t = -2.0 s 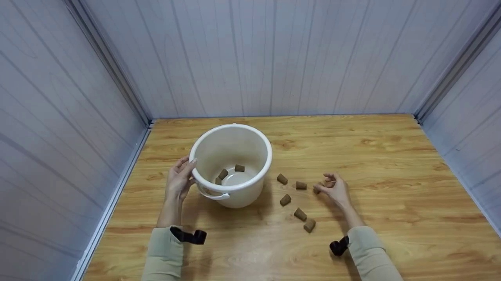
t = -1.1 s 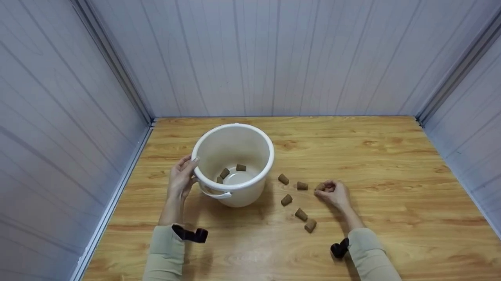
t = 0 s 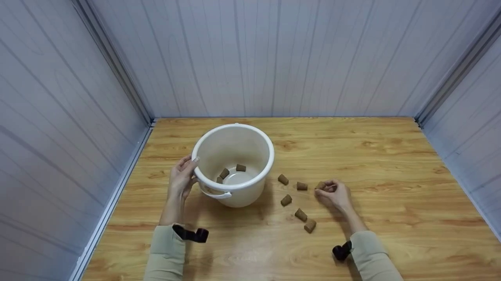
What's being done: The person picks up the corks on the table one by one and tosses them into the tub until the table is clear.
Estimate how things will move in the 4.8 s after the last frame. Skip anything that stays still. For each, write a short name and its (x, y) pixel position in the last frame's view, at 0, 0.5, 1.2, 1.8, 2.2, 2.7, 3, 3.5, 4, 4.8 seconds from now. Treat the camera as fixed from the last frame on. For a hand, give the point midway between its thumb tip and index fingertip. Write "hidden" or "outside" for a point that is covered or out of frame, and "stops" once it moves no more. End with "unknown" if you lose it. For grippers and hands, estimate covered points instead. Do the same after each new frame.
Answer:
brown cork: (320, 186) (317, 183) (305, 178) (288, 166) (276, 157) (263, 149) (254, 146) (250, 145) hidden hidden
right hand: (318, 186) (314, 183) (302, 178) (287, 168) (273, 158) (260, 149) (252, 148) (247, 146) (248, 144) (273, 152)

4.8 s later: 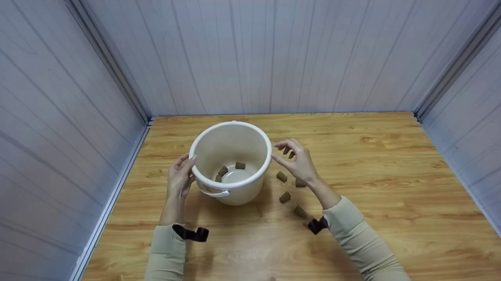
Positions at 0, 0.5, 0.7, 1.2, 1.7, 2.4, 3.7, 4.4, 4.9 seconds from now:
brown cork: (300, 212) (300, 212) (300, 212) (300, 212) (300, 212) (300, 212) (299, 210) (296, 196) (294, 186)
right hand: (271, 150) (285, 160) (289, 164) (294, 176) (297, 189) (297, 205) (295, 210) (292, 195) (291, 185)

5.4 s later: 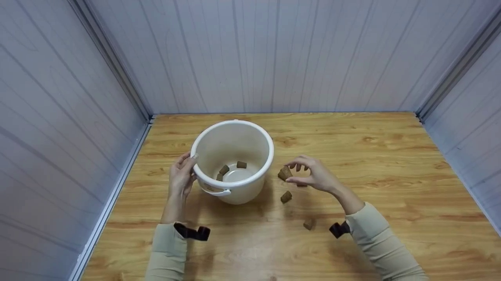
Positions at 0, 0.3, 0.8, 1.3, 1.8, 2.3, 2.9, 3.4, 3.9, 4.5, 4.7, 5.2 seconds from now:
brown cork: (287, 172) (281, 166) (272, 159) (259, 151) (246, 147) (245, 153) (242, 173) stops
right hand: (283, 172) (278, 165) (269, 159) (256, 152) (243, 148) (240, 145) (248, 141) (266, 151) (281, 165) (299, 182) (302, 187) (305, 199)

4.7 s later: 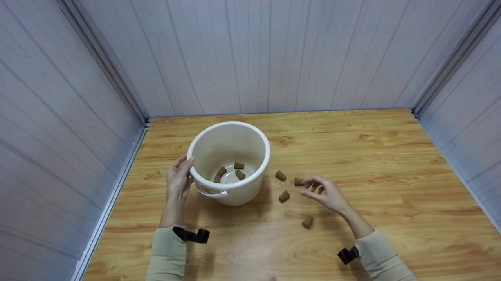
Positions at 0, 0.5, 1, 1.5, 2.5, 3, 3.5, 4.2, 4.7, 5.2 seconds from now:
brown cork: (308, 222) (308, 222) (308, 222) (308, 221) (307, 220) (307, 207) (304, 191) (288, 176) (272, 161) (254, 148)
right hand: (299, 187) (303, 198) (304, 208) (304, 216) (304, 219) (303, 206) (301, 192) (284, 176) (269, 161) (252, 149)

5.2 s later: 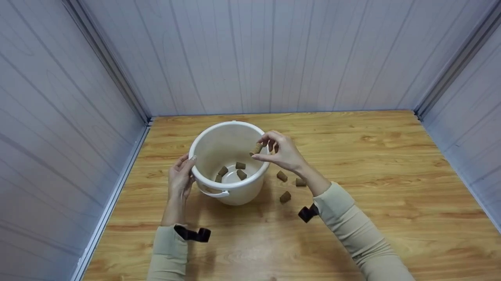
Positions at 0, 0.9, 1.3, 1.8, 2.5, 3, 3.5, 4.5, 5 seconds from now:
brown cork: (256, 148) (240, 139) (237, 178) hidden hidden hidden hidden hidden hidden
right hand: (253, 149) (236, 139) (237, 135) (248, 130) (277, 132) (290, 147) (298, 161) (298, 176) (298, 180)

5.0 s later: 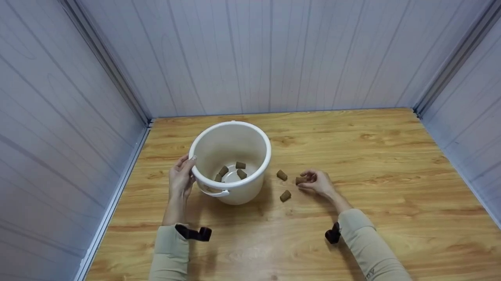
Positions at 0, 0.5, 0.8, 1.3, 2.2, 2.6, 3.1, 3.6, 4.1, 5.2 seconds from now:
brown cork: (301, 180) (300, 181) (300, 180) (297, 174) (284, 167) (279, 165) (268, 158) (255, 150) (245, 147) hidden
right hand: (298, 179) (298, 179) (299, 178) (296, 174) (283, 166) (277, 164) (265, 158) (252, 149) (243, 146) (246, 145)

